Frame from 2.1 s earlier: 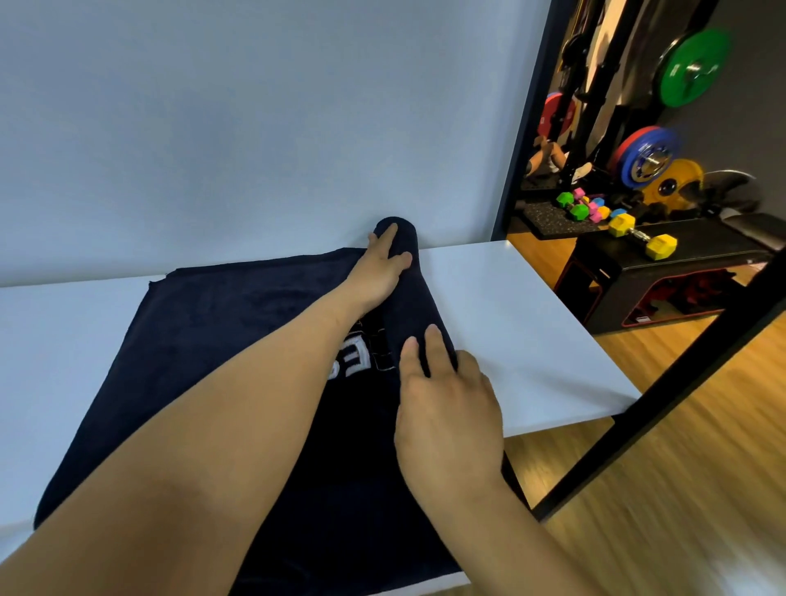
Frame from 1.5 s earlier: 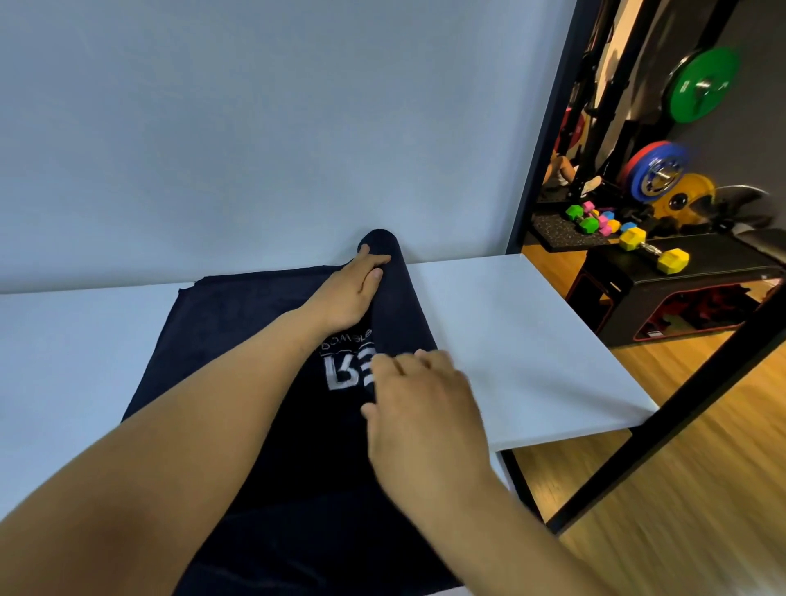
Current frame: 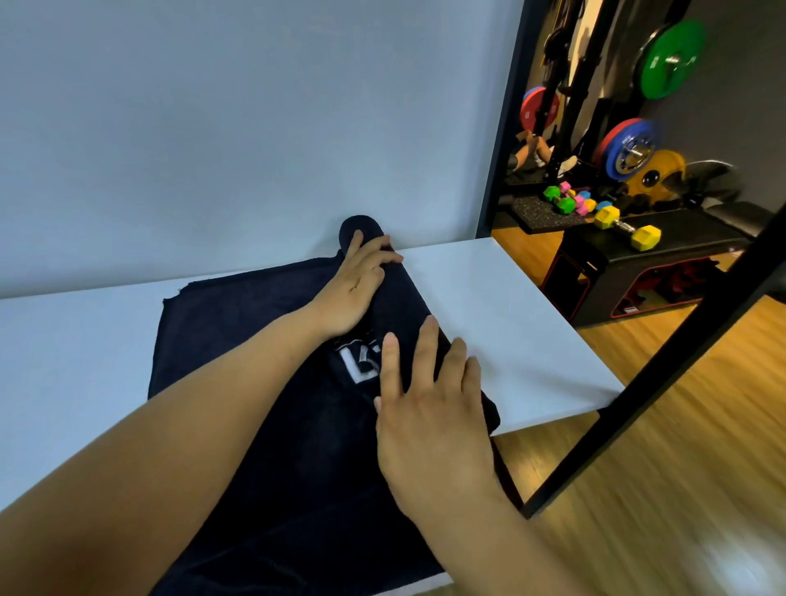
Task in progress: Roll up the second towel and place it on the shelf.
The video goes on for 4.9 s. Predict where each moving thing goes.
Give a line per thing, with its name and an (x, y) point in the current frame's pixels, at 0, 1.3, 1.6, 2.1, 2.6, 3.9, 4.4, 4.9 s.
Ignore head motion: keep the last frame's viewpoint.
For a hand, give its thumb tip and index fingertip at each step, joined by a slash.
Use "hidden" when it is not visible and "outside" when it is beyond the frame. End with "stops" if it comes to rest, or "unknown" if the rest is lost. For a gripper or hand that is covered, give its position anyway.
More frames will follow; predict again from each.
navy towel with white logo: (375, 344) (411, 325) (384, 326) (358, 329) (433, 324) (376, 326) (424, 315) (398, 315)
left hand: (379, 266)/(403, 262) (453, 259)/(465, 263) (407, 257)/(422, 259) (359, 266)/(382, 254) (479, 245)/(489, 254) (402, 255)/(380, 231) (419, 235)/(402, 210) (365, 247)/(339, 227)
right hand: (383, 394)/(402, 324) (431, 385)/(446, 309) (389, 393)/(398, 316) (365, 386)/(386, 298) (449, 350)/(476, 289) (372, 382)/(403, 291) (423, 371)/(425, 293) (378, 375)/(398, 297)

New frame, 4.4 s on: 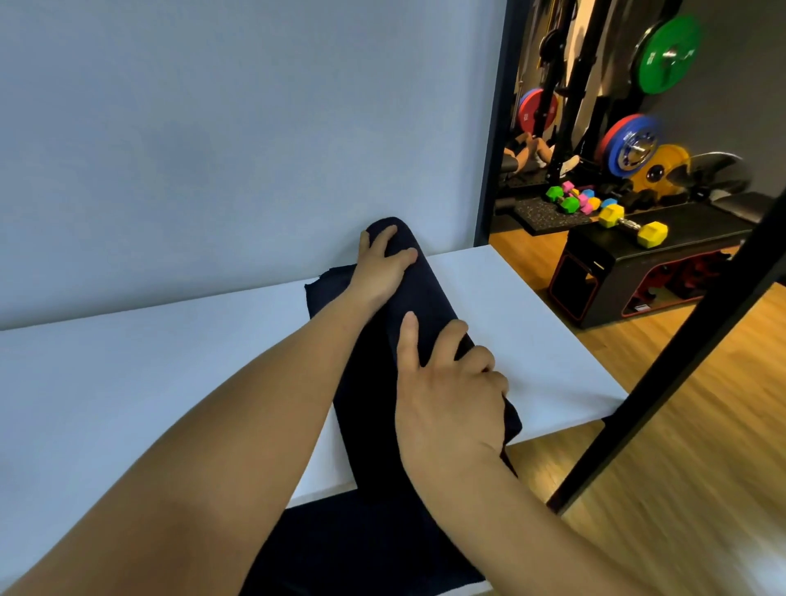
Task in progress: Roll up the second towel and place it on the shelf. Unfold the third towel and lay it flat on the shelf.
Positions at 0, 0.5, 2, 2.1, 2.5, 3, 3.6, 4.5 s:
navy towel with white logo: (420, 329) (394, 330) outside outside outside outside outside hidden
plain navy towel: (350, 551) (350, 551) (350, 551) (350, 551) (350, 551) (350, 551) (350, 551) (295, 505)
left hand: (413, 248)/(395, 224) (360, 263)/(334, 244) outside outside outside outside outside (170, 573)/(163, 577)
right hand: (419, 387)/(418, 309) (374, 393)/(392, 314) outside outside outside outside outside (395, 582)/(401, 584)

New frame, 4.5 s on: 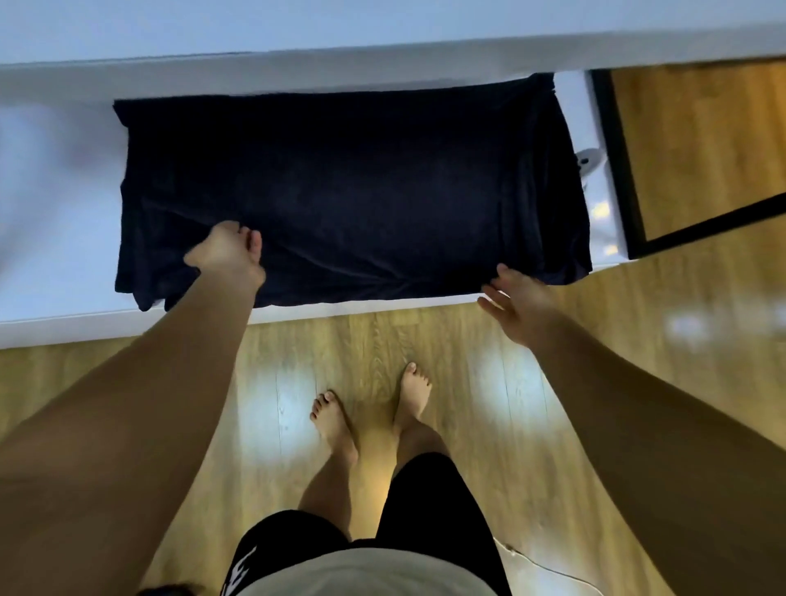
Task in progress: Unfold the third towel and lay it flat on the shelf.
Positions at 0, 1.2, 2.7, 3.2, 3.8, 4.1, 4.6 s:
right hand: (493, 270)/(493, 273) (469, 281)/(467, 280) (516, 254)/(521, 250) (560, 230)/(537, 246) (534, 246)/(523, 260) (520, 258)/(541, 256) (550, 243)/(530, 255)

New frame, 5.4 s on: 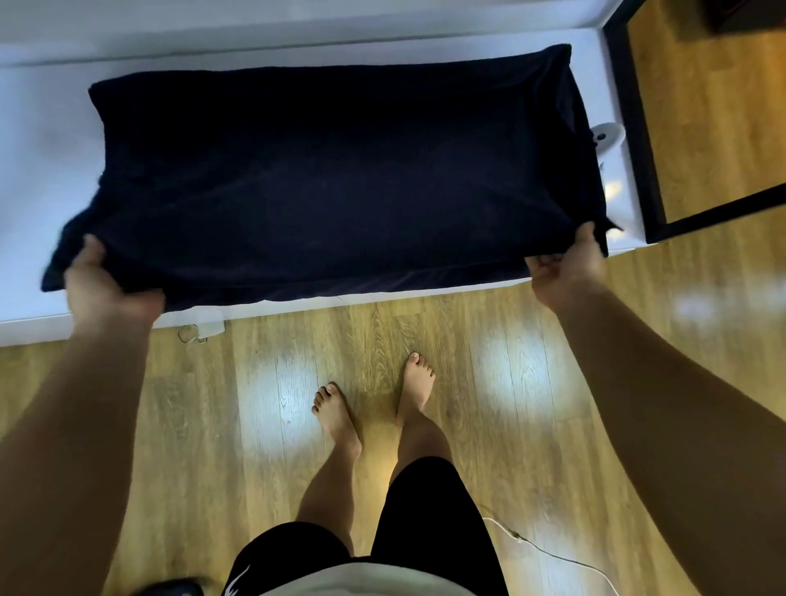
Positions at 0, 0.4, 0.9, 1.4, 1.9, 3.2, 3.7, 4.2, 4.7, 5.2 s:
plain navy towel: (344, 178) (355, 191) (361, 204) (312, 161) (244, 218) outside outside outside outside outside
right hand: (580, 217)/(559, 222) (560, 238)/(548, 245) (559, 265)/(552, 260) (686, 136)/(656, 124) outside outside outside unknown

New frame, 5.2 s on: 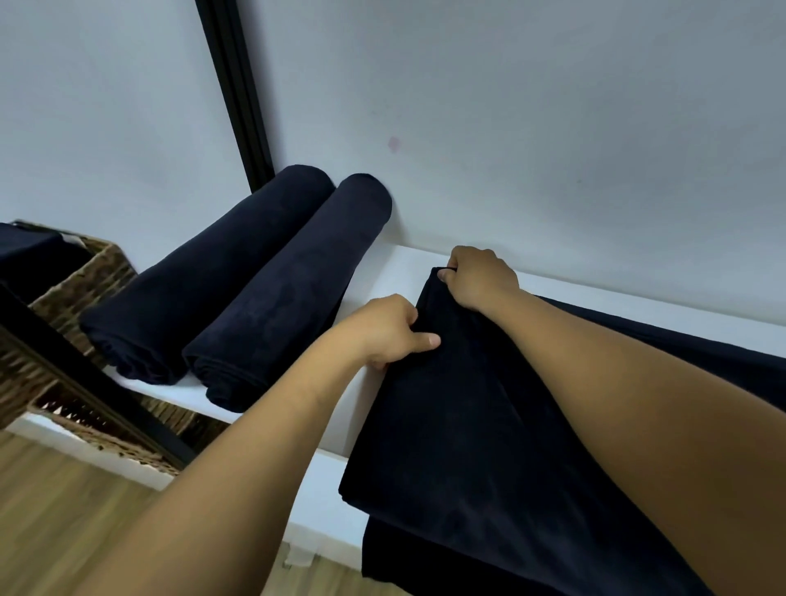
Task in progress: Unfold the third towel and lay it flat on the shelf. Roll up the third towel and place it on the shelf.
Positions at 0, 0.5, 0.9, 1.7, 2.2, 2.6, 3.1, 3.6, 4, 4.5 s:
plain navy towel: (626, 461) (613, 457) (621, 462) (707, 481) (679, 468) (670, 462) (674, 457) (673, 457) (660, 427) (694, 412)
left hand: (437, 345)/(415, 346) (389, 451)/(368, 451) (376, 451)/(360, 479) (525, 371)/(496, 340) (530, 326)/(498, 286) (518, 325)/(483, 287) (512, 321)/(476, 283) (530, 318)/(488, 281) (530, 309)/(492, 276) (524, 316)/(499, 287)
right hand: (443, 268)/(452, 270) (444, 259)/(458, 263) (460, 274)/(470, 274) (563, 266)/(560, 262) (740, 339)/(741, 350) (753, 341)/(773, 360) outside outside outside outside

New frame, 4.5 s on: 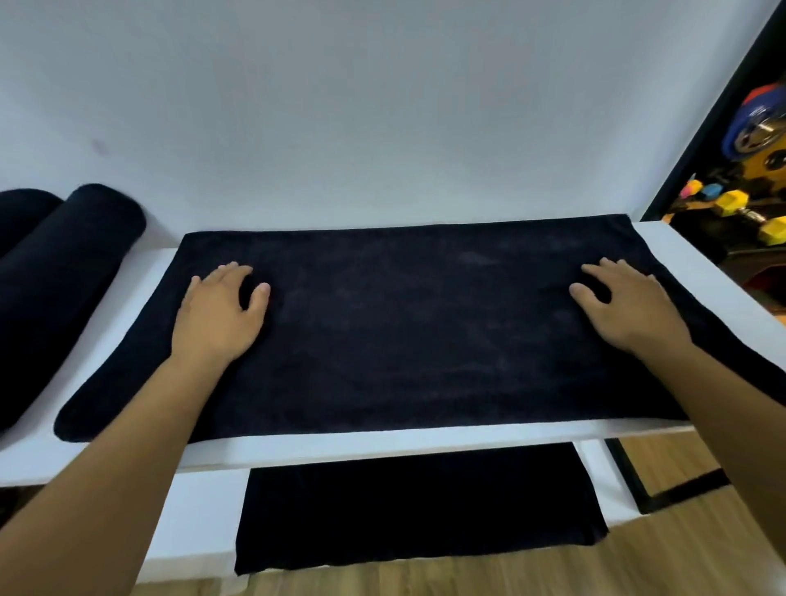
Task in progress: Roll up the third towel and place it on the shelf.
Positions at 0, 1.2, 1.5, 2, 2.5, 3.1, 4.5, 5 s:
plain navy towel: (415, 322) (385, 321) (425, 337) (470, 335) (495, 320) (495, 304) (499, 307) (508, 304)
left hand: (266, 283)/(249, 263) (524, 349)/(513, 294) (582, 388)/(574, 332) (616, 349)/(617, 324) (656, 273)/(630, 241) (660, 257)/(633, 224) (638, 220)/(622, 239) (609, 214)/(605, 219)
right hand: (571, 282)/(581, 263) (667, 355)/(661, 333) (742, 359)/(766, 361) (779, 374)/(779, 386) (767, 378)/outside (661, 321)/(680, 292) (720, 409)/(695, 385) (753, 363)/(768, 402)

